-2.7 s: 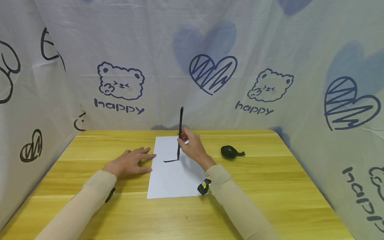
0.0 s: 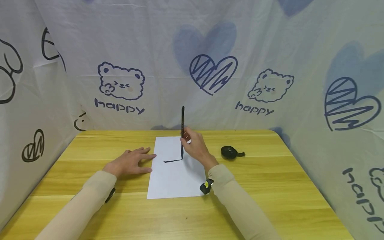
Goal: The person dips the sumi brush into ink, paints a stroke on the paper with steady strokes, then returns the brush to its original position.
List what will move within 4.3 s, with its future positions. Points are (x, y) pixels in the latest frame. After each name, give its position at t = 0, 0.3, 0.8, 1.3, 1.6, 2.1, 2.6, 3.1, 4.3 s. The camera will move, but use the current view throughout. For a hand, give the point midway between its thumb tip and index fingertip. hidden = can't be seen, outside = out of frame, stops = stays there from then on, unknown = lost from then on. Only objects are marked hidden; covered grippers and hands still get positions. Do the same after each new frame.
black sumi brush: (182, 132) (182, 132) (180, 132) (180, 133) (180, 133) (180, 131) (182, 127) (191, 125) (229, 118)
right hand: (180, 136) (179, 136) (179, 137) (177, 137) (177, 137) (177, 135) (179, 131) (187, 130) (221, 124)

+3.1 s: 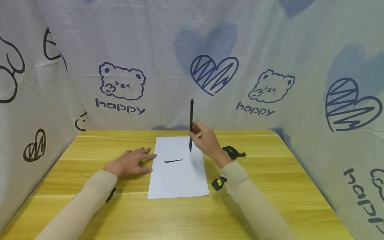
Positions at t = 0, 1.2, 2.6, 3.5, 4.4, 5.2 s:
black sumi brush: (191, 125) (229, 118) (258, 134) (254, 153) (248, 164) (244, 174)
right hand: (188, 130) (222, 124) (247, 137) (246, 151) (242, 161) (238, 168)

